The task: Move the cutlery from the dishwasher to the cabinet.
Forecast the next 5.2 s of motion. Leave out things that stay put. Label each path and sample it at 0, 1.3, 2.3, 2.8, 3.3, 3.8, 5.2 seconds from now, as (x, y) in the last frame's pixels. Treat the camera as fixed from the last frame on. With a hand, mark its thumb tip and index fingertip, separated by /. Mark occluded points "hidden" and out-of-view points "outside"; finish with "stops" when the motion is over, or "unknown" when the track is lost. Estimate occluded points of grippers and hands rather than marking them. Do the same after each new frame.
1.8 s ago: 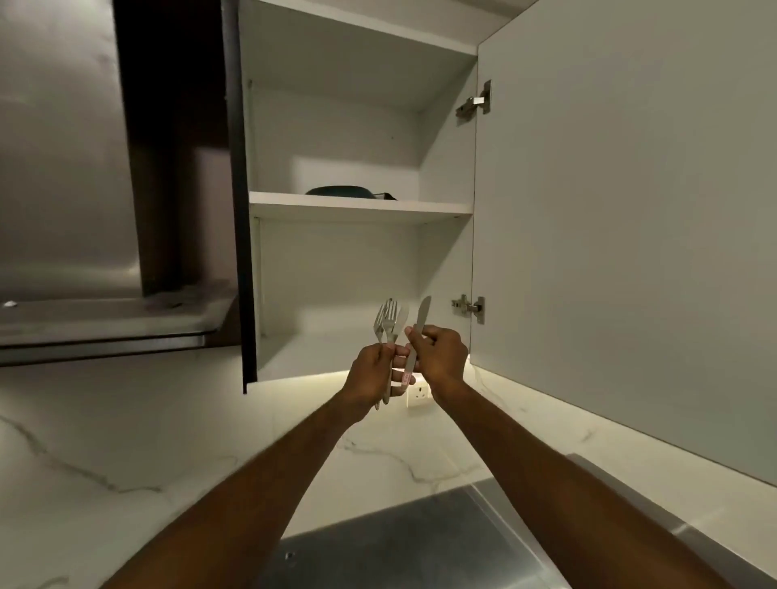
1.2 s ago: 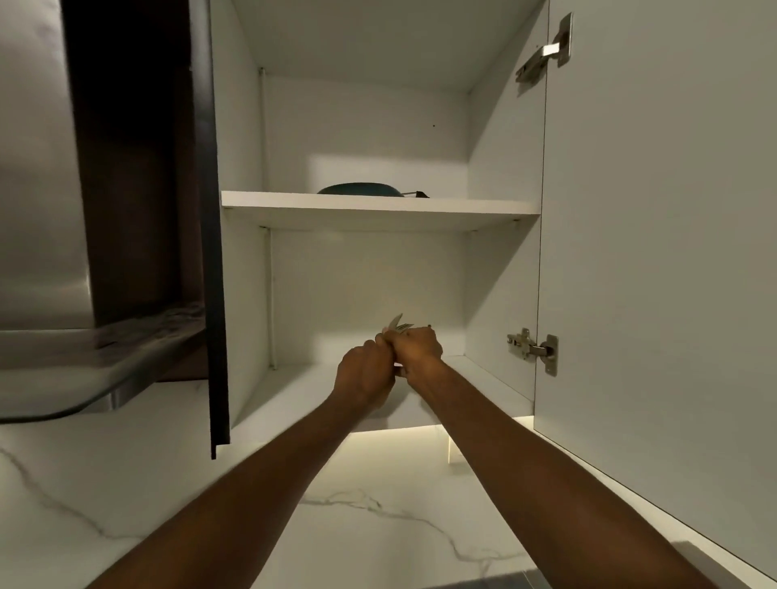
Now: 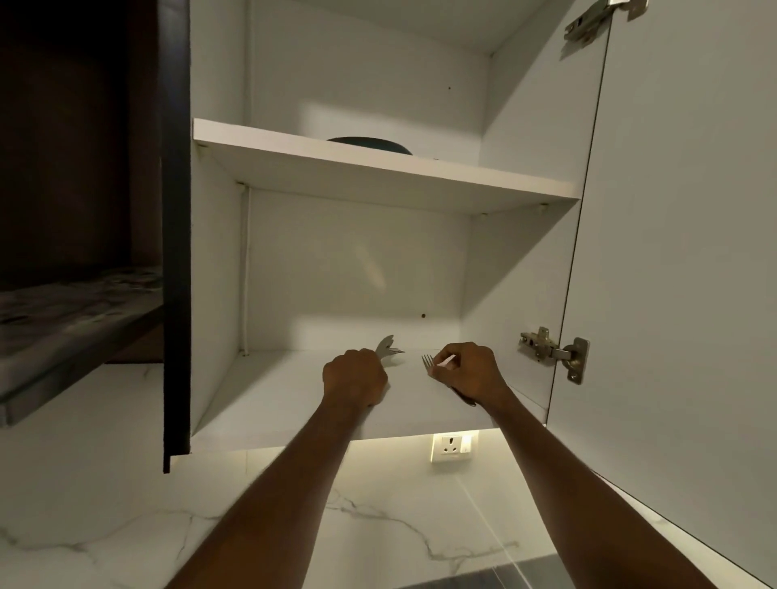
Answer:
pink-handled fork: (447, 378) (457, 362) (463, 364) stops
pink-handled fork: hidden hidden hidden (415, 337) (443, 375) (431, 365) hidden
table knife: (381, 349) (386, 349) (385, 341) (393, 332) (388, 344) (389, 347) (367, 330)
left hand: (372, 368)/(363, 368) (377, 358)/(364, 369) (377, 363)/(366, 361) (383, 354)/(372, 352) (373, 365)/(368, 362) (375, 364)/(370, 364) (356, 352)/(357, 352)
right hand: (431, 370)/(436, 372) (419, 368)/(444, 368) (424, 343)/(423, 349) (406, 335)/(400, 342) (428, 357)/(437, 369) (412, 372)/(441, 396) (408, 340)/(404, 351)

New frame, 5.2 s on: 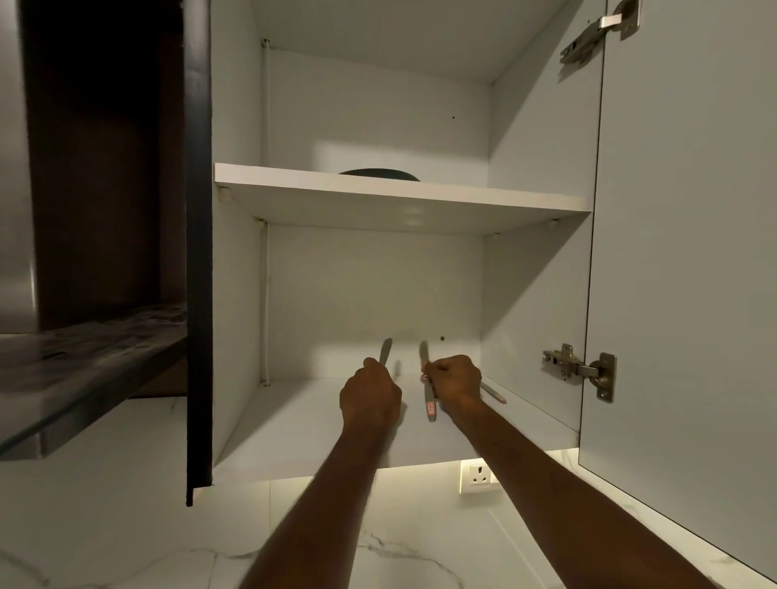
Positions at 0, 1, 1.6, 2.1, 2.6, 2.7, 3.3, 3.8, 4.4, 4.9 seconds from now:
table knife: (385, 355) (383, 371) (386, 370) (388, 371) (385, 367) (384, 367) (377, 367) (391, 391) (389, 390) (397, 385)
left hand: (375, 378)/(376, 378) (375, 392)/(370, 395) (375, 390)/(370, 390) (378, 388)/(370, 388) (373, 382)/(370, 387) (373, 382)/(371, 387) (376, 378)/(381, 385) (388, 385)/(374, 410) (394, 398)/(394, 397) (371, 392)/(370, 383)
right hand: (427, 363)/(424, 375) (391, 401)/(414, 380) (452, 392)/(457, 396) (459, 392)/(465, 395) (410, 401)/(422, 414) (418, 402)/(426, 413) (372, 402)/(377, 381) (399, 400)/(402, 404) (399, 398)/(400, 397) (408, 399)/(403, 400)

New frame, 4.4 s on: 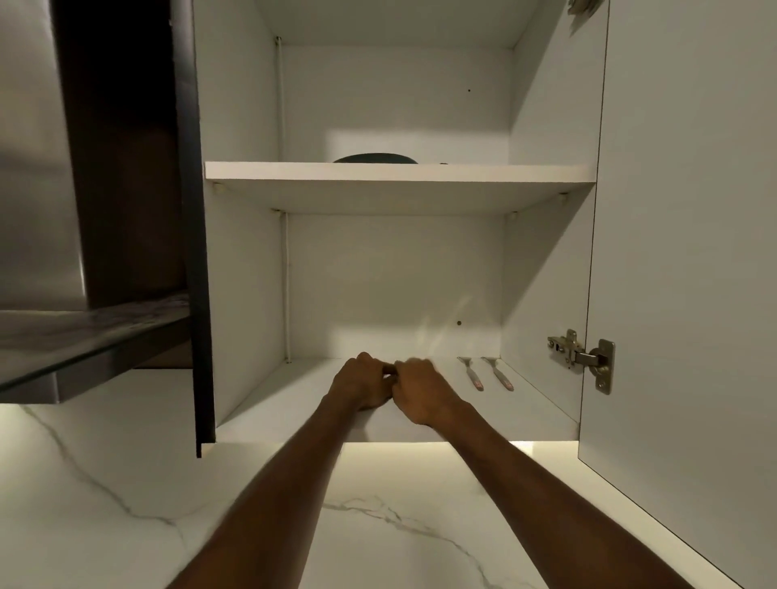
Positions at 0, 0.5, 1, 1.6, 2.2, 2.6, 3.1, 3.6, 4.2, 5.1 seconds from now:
table knife: (390, 372) (399, 367) (392, 377) (380, 394) (380, 394) (380, 394) (380, 394) (380, 394) hidden hidden
large brown cabinet door with white inside: (690, 261) (690, 261) (690, 261) (690, 261) (690, 261) (690, 261) outside outside (468, 54) (408, 155)
left hand: (395, 379)/(400, 378) (376, 372)/(378, 364) (372, 368)/(370, 346) (343, 374)/(315, 292) (584, 482)/(548, 284) unknown
right hand: (399, 380)/(403, 379) (408, 381)/(407, 382) (382, 360)/(400, 333) (355, 361)/(405, 318) (711, 539)/outside unknown

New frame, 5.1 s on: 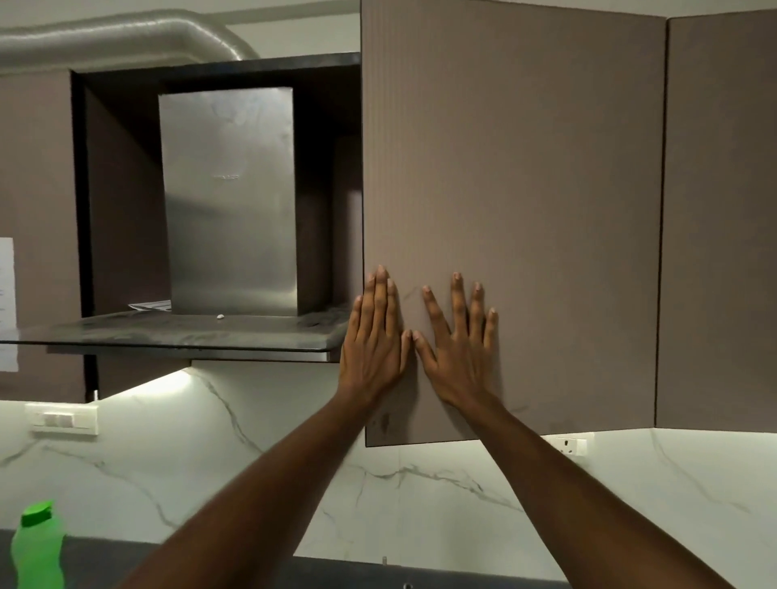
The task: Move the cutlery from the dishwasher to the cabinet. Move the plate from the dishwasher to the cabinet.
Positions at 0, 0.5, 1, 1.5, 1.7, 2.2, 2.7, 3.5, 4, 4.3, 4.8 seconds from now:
large brown cabinet door with white inside: (516, 225) (513, 231) (502, 251) (502, 251) (502, 251) (502, 251) hidden hidden hidden hidden hidden
left hand: (409, 327)/(382, 283) (409, 326)/(386, 290) (411, 333)/(389, 298) (511, 436)/(505, 388) (599, 535)/(595, 470) outside outside outside outside unknown
right hand: (413, 331)/(436, 288) (415, 331)/(432, 294) (417, 334)/(433, 296) (536, 439)/(561, 394) (638, 549)/(675, 492) outside unknown

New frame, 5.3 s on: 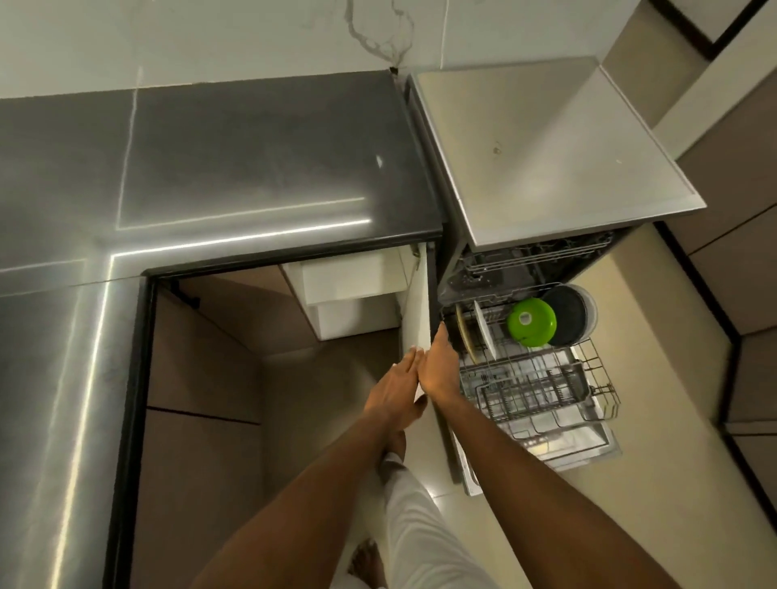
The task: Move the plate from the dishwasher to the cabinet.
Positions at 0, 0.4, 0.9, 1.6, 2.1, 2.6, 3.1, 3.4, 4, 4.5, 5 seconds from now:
brown cabinet door with black handle: (421, 322) (440, 311) (452, 322) stops
speckled beige plate: (464, 332) (464, 332) (464, 332) (464, 332) (464, 332) (464, 332) (469, 329) (461, 333) (479, 352) (495, 353) (523, 398)
white plate: (586, 312) (586, 312) (586, 312) (586, 312) (586, 312) (586, 312) (585, 306) (581, 308) (592, 314) (610, 336) (573, 397)
left hand: (422, 399)/(421, 348) (448, 352)/(463, 307) (465, 315)/(457, 279) (586, 387)/(569, 342) (597, 358)/(574, 326) (526, 347)/(510, 321) (483, 339)/(466, 323) (472, 327)/(465, 335) (480, 331)/(473, 337) (511, 360)/(509, 362) (535, 426)/(554, 393)
right hand: (425, 348)/(445, 319) (473, 348)/(481, 318) (481, 327)/(500, 307) (626, 423)/(623, 404) (651, 376)/(644, 370) (605, 327)/(603, 320) (590, 310)/(593, 304) (588, 310)/(593, 303) (596, 309)/(600, 309) (620, 334)/(627, 347) (593, 383)/(596, 381)

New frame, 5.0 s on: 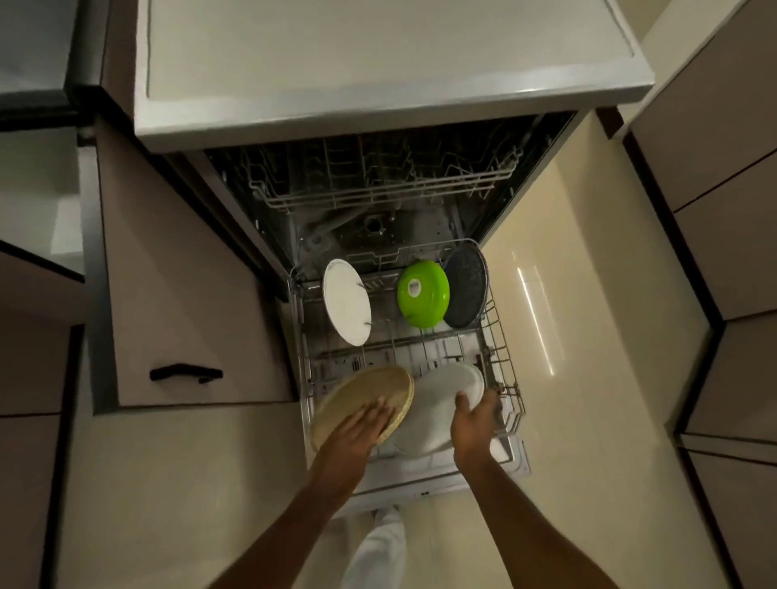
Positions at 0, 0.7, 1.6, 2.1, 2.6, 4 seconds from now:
speckled beige plate: (361, 408) (220, 550) (22, 410) (117, 346) (119, 231) (114, 157)
white plate: (437, 408) (304, 503) (197, 374) (182, 330) (182, 223) (166, 169)
left hand: (358, 455)/(390, 408) outside/(242, 563) outside (32, 353)/(50, 359) (80, 257)/(46, 231) (115, 192)/(99, 162)
right hand: (460, 393)/(470, 388) (285, 518)/(308, 496) (153, 388)/(188, 371) (115, 345)/(157, 323) (135, 241)/(173, 229) (136, 197)/(155, 167)

